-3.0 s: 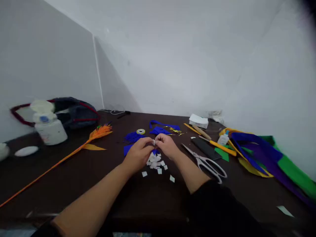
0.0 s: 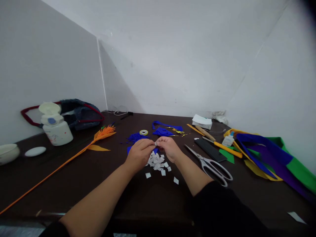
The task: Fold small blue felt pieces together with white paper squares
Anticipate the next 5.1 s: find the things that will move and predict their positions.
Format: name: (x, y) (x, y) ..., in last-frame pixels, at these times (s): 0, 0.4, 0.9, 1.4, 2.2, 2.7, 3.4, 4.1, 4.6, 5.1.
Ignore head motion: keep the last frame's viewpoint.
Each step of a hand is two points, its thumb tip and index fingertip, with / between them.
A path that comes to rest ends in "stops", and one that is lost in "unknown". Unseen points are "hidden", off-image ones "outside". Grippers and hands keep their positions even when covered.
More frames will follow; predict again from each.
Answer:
small blue felt piece: (156, 150) (156, 151) (157, 153) (155, 151) (151, 146) (152, 148) (157, 157) (152, 150) (154, 147) (155, 148)
right hand: (157, 144)/(157, 145) (157, 145)/(157, 145) (159, 143)/(160, 143) (159, 141)/(158, 139) (155, 145)/(150, 142) (159, 142)/(156, 142) (159, 147)/(159, 149) (154, 148)/(148, 145) (158, 141)/(154, 139) (158, 140)/(155, 138)

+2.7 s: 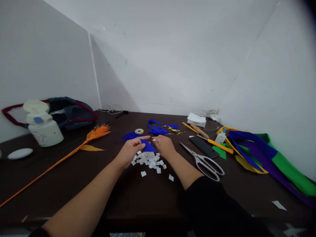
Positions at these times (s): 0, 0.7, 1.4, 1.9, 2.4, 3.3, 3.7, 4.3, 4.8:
small blue felt piece: (148, 146) (152, 155) (147, 148) (149, 145) (150, 146) (146, 141) (141, 137) (131, 141) (134, 142)
left hand: (146, 145)/(146, 148) (149, 156)/(155, 157) (146, 147)/(146, 148) (147, 145)/(145, 149) (147, 145)/(147, 146) (144, 140)/(141, 146) (138, 137)/(136, 142) stops
right hand: (154, 141)/(151, 140) (154, 146)/(154, 148) (149, 146)/(143, 143) (153, 139)/(149, 138) (153, 138)/(150, 136) (160, 133)/(158, 135) (159, 135)/(156, 133) (159, 133)/(160, 136) (155, 137)/(154, 135)

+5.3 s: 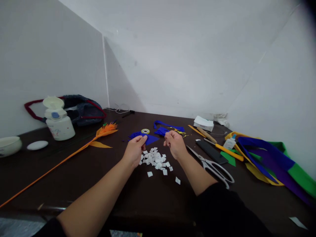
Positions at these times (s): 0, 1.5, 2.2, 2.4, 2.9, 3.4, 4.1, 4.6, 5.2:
small blue felt piece: (150, 140) (154, 137) (156, 147) (153, 140) (153, 135) (152, 140) stops
left hand: (148, 137)/(144, 144) (153, 139)/(153, 141) (153, 150)/(148, 134) (153, 143)/(154, 141) (152, 140)/(152, 140) (155, 144)/(153, 142) (154, 143)/(152, 142) unknown
right hand: (167, 133)/(167, 138) (160, 139)/(159, 141) (158, 155)/(156, 155) (159, 147)/(157, 144) (154, 143)/(152, 140) (153, 148)/(158, 138) (157, 144)/(157, 141) stops

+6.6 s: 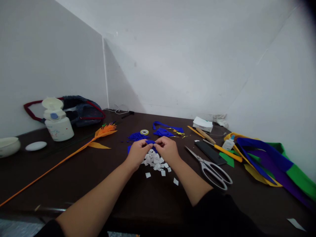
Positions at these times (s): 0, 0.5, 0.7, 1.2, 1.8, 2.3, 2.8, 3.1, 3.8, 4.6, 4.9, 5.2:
small blue felt piece: (152, 144) (151, 145) (151, 144) (150, 143) (152, 144) (154, 145) (151, 143) (151, 145) (154, 148) stops
right hand: (156, 145)/(155, 144) (155, 148)/(156, 146) (154, 148)/(155, 145) (154, 144)/(150, 142) (157, 146)/(155, 145) (156, 147)/(155, 146) (156, 146)/(154, 139) (155, 146)/(152, 146) (156, 149)/(154, 149) stops

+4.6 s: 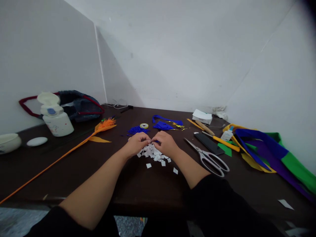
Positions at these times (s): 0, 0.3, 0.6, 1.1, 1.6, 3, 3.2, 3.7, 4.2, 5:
small blue felt piece: (151, 142) (150, 142) (152, 142) (152, 141) (152, 136) (154, 140) stops
right hand: (154, 143)/(152, 143) (153, 143)/(152, 142) (154, 142)/(152, 142) (154, 142)/(152, 142) (154, 138)/(151, 132) (154, 134)/(157, 138) (154, 136)/(153, 134) (156, 135)/(154, 131) (159, 130)/(156, 132) (156, 131)/(157, 136)

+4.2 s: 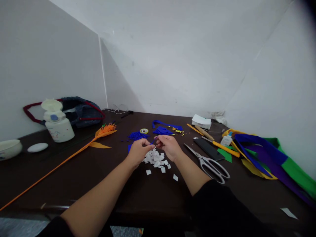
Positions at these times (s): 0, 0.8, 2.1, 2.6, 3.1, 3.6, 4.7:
small blue felt piece: (155, 143) (156, 145) (157, 144) (155, 146) (157, 147) (157, 145) (160, 148)
left hand: (155, 146)/(150, 149) (157, 147)/(154, 151) (155, 148)/(154, 152) (152, 148)/(152, 150) (155, 149)/(155, 151) (156, 148)/(154, 152) (157, 151)/(159, 155)
right hand: (159, 136)/(156, 138) (156, 137)/(157, 142) (160, 136)/(156, 139) (158, 139)/(155, 140) (157, 137)/(164, 142) (159, 138)/(156, 139) (157, 137)/(166, 143)

